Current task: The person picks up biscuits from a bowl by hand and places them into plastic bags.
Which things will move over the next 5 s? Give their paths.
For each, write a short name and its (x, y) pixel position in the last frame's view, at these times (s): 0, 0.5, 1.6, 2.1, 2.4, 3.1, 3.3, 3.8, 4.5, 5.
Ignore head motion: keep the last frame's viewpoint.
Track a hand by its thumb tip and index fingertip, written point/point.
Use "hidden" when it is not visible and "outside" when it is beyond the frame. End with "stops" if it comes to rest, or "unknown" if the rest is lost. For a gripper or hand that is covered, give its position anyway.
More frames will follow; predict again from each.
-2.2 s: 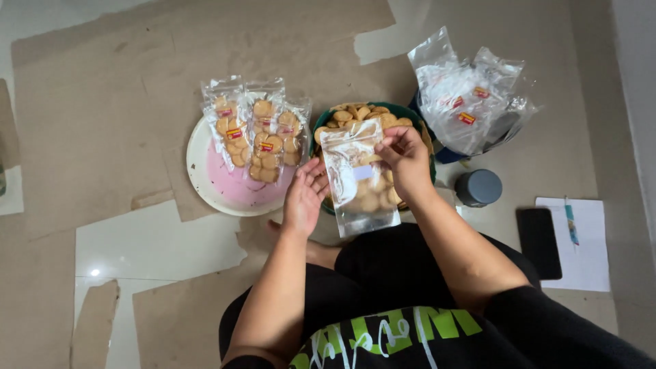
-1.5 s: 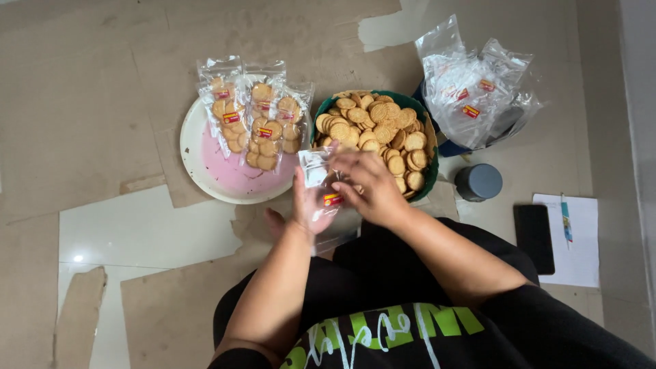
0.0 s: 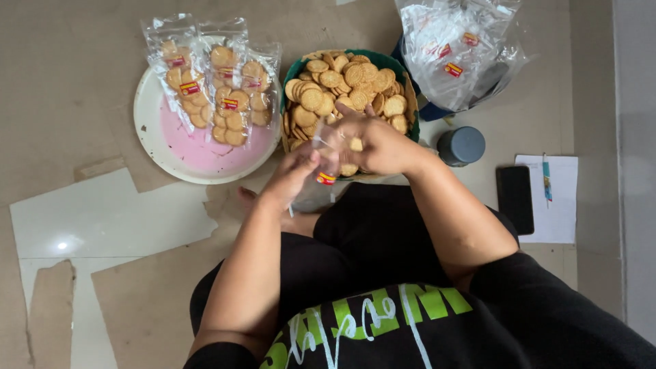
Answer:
clear zip bag with red label: (320, 174) (284, 152) (306, 166) (322, 180) (326, 183) (325, 174) (325, 178) (311, 166) stops
round golden biscuit: hidden hidden (343, 96) (330, 135) (329, 145) (320, 144) (320, 158) (302, 150) (303, 152) (306, 155)
left hand: (320, 148)/(329, 143) (248, 133)/(285, 118) (278, 140)/(314, 137) (317, 161)/(336, 157) (329, 174)/(331, 165) (324, 164)/(323, 150) (329, 168)/(327, 152) (313, 162)/(308, 137) (311, 161)/(304, 132) (314, 164)/(311, 138)
right hand: (336, 158)/(338, 149) (335, 156)/(335, 141) (354, 100)/(360, 84) (338, 133)/(337, 120) (338, 137)/(336, 130) (338, 155)/(334, 131) (337, 161)/(335, 145) (353, 127)/(355, 123) (361, 141)/(360, 140) (365, 93)/(367, 91)

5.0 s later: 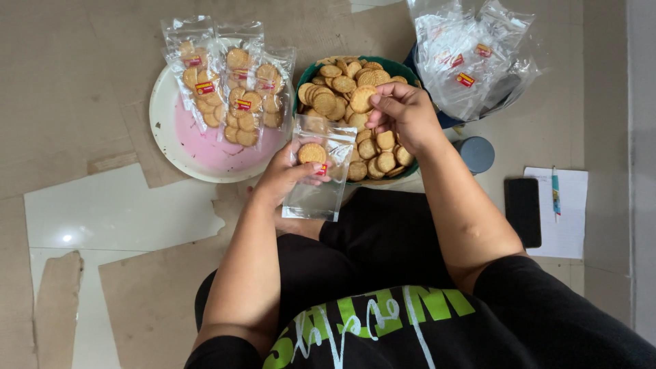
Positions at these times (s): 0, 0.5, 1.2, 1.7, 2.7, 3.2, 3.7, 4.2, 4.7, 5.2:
clear zip bag with red label: (319, 168) (322, 170) (322, 172) (323, 172) (326, 177) (330, 172) (330, 162) (340, 152) (330, 110) (317, 103)
round golden biscuit: (312, 156) (317, 159) (319, 163) (320, 161) (321, 165) (322, 171) (323, 178) (323, 185) (295, 130) (274, 124)
round golden biscuit: (363, 99) (353, 109) (348, 127) (345, 147) (342, 174) (343, 170) (334, 176) (341, 188) (304, 147) (285, 141)
left hand: (320, 165)/(318, 139) (325, 169)/(324, 141) (327, 175)/(328, 143) (325, 173)/(324, 141) (328, 166)/(330, 148) (333, 169)/(333, 160) (339, 173)/(336, 165) (340, 183)/(344, 174) (294, 141)/(299, 129) (272, 128)/(268, 129)
right hand: (374, 97)/(375, 96) (360, 110)/(366, 90) (354, 124)/(348, 113) (349, 149)/(343, 136) (347, 166)/(345, 156) (335, 151)/(341, 148) (336, 143)/(343, 142) (347, 129)/(356, 127) (378, 90)/(370, 93) (351, 144)/(350, 144)

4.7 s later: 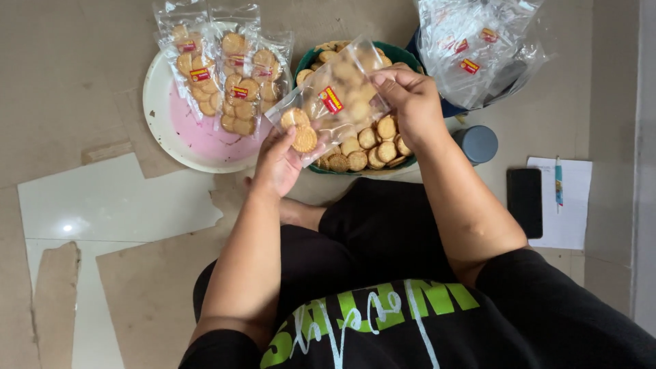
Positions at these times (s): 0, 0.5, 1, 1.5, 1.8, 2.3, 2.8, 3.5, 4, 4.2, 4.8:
clear zip bag with red label: (330, 100) (316, 94) (316, 103) (308, 104) (310, 106) (314, 113) (306, 105) (310, 112) (313, 116) (311, 120) (325, 127)
round golden biscuit: (294, 121) (273, 116) (273, 119) (268, 119) (270, 119) (275, 122) (265, 120) (271, 122) (276, 123) (276, 123) (289, 126)
round golden biscuit: (303, 138) (284, 133) (282, 137) (278, 137) (280, 137) (284, 140) (276, 138) (280, 139) (285, 141) (284, 142) (294, 146)
round golden biscuit: hidden hidden hidden (384, 71) (376, 78) (367, 96) (379, 77) (376, 87) (350, 111) (345, 124) (334, 137)
left hand: (293, 133)/(299, 121) (271, 120)/(267, 121) (273, 120)/(269, 120) (274, 121)/(262, 121) (276, 122)/(264, 121) (280, 124)/(268, 120) (273, 122)/(260, 110) (279, 124)/(267, 108) (284, 125)/(274, 109) (284, 126)/(275, 108) (297, 129)/(291, 116)
right hand: (379, 80)/(370, 82) (352, 136)/(351, 136) (340, 162)/(348, 158) (390, 74)/(398, 61) (382, 78)/(390, 64) (375, 86)/(375, 71) (386, 75)/(389, 76) (383, 82)/(386, 76) (367, 105)/(364, 88) (368, 111)/(360, 109) (356, 145)/(344, 126)

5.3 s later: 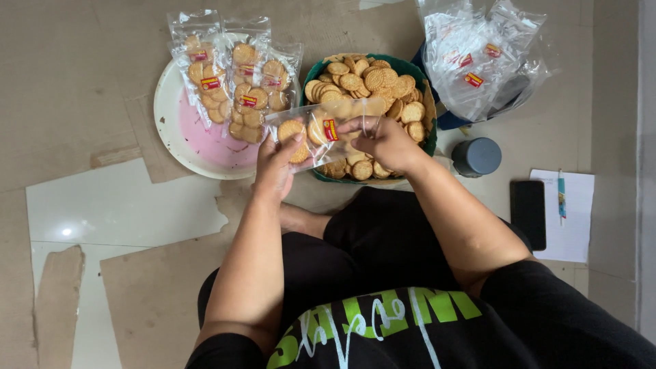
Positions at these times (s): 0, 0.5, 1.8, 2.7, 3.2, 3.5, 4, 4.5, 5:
clear zip bag with red label: (326, 131) (325, 132) (323, 133) (297, 110) (299, 111) (303, 111) (306, 117) (311, 127) (320, 132)
round golden biscuit: (291, 132) (290, 133) (283, 134) (258, 128) (259, 128) (263, 127) (265, 129) (273, 131) (282, 133)
round golden biscuit: (297, 152) (297, 153) (293, 155) (273, 146) (274, 147) (277, 147) (279, 149) (284, 151) (291, 153)
round golden biscuit: (321, 130) (315, 131) (307, 128) (278, 117) (279, 118) (282, 118) (287, 122) (296, 126) (305, 129)
round golden biscuit: hidden hidden hidden hidden (365, 115) (372, 82) (367, 91) (337, 125) (332, 144)
left hand: (302, 134)/(295, 125) (302, 133)/(293, 130) (299, 140)/(294, 133) (270, 122)/(264, 122) (270, 124)/(263, 122) (273, 129)/(270, 119) (279, 126)/(271, 121) (287, 132)/(278, 125) (296, 134)/(288, 126)
right hand: (354, 144)/(342, 132) (344, 148)/(337, 127) (360, 151)/(333, 116) (314, 166)/(318, 164) (357, 119)/(355, 106) (381, 94)/(391, 70) (375, 97)/(381, 79) (363, 117)/(357, 108) (344, 139)/(344, 128)

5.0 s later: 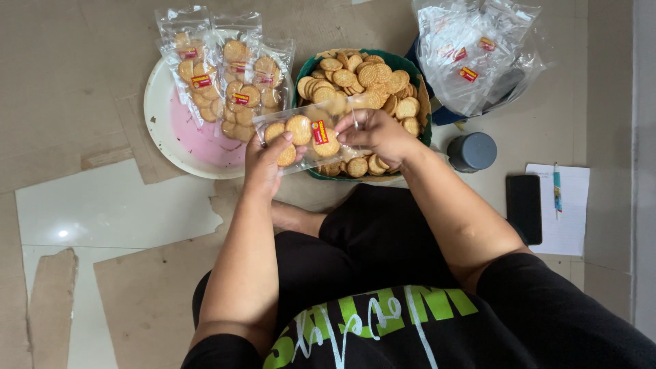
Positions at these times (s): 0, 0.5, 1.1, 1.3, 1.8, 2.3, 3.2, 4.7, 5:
clear zip bag with red label: (314, 132) (316, 133) (314, 133) (316, 133) (315, 136) (318, 140) (320, 146) (288, 106) (292, 109)
round golden biscuit: (276, 133) (277, 135) (274, 134) (277, 134) (277, 134) (280, 136) (281, 140) (252, 128) (254, 128)
round golden biscuit: (285, 154) (288, 154) (285, 154) (287, 154) (286, 156) (288, 159) (287, 163) (268, 147) (270, 149)
round golden biscuit: (299, 129) (300, 130) (297, 129) (301, 130) (300, 129) (303, 132) (306, 137) (268, 112) (270, 114)
round golden biscuit: (326, 144) (323, 140) (316, 143) (319, 144) (311, 146) (311, 152) (311, 157) (285, 130) (288, 131)
left hand: (290, 134)/(282, 126) (295, 136)/(287, 126) (292, 137)/(284, 119) (294, 138)/(288, 121) (295, 136)/(290, 119) (299, 140)/(292, 126) (299, 143)/(297, 134) (271, 125)/(263, 121) (273, 128)/(264, 123)
right hand: (338, 139)/(338, 127) (335, 141)/(333, 126) (336, 147)/(327, 129) (338, 142)/(332, 129) (337, 149)/(330, 132) (348, 158)/(333, 140) (356, 163)/(332, 149) (347, 151)/(347, 140) (349, 156)/(347, 141)

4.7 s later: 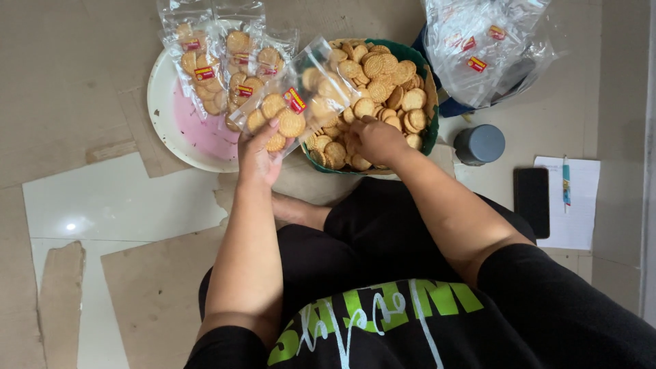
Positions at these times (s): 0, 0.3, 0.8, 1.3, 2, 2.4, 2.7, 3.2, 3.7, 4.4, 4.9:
clear zip bag with red label: (294, 99) (298, 102) (295, 103) (305, 113) (310, 116) (311, 121) (313, 125) (320, 127) (326, 126) (320, 120) (321, 122)
round golden biscuit: (257, 121) (260, 122) (258, 122) (266, 126) (270, 126) (273, 128) (274, 130) (282, 131) (288, 132) (280, 130) (282, 133)
round golden biscuit: (274, 140) (276, 142) (274, 142) (280, 146) (283, 147) (286, 150) (286, 151) (292, 153) stops
round golden biscuit: (274, 106) (276, 107) (275, 108) (285, 114) (290, 117) (294, 120) (297, 122) (303, 123) (307, 124) (298, 121) (299, 124)
round golden biscuit: (291, 123) (294, 125) (291, 126) (299, 133) (303, 136) (306, 140) (307, 143) (313, 144) (319, 145) (312, 139) (313, 142)
round golden biscuit: hidden hidden (358, 111) (377, 85) (368, 88) (351, 101) (351, 116) (328, 125) (329, 124) (318, 117) (319, 120)
left hand: (277, 119)/(269, 114) (279, 121)/(270, 116) (278, 121)/(270, 117) (285, 129)/(278, 119) (286, 134)/(284, 118) (295, 133)/(285, 123) (296, 134)/(285, 125) (306, 136)/(296, 124) (309, 140)/(302, 127) (302, 137)/(292, 127) (302, 142)/(295, 130)
right hand: (353, 144)/(353, 134) (355, 150)/(354, 135) (363, 109)/(365, 99) (383, 85)/(388, 72) (375, 94)/(378, 71) (362, 109)/(363, 84) (362, 116)/(358, 96) (362, 118)/(343, 117) (349, 123)/(340, 109) (384, 95)/(384, 90) (386, 130)/(398, 113)

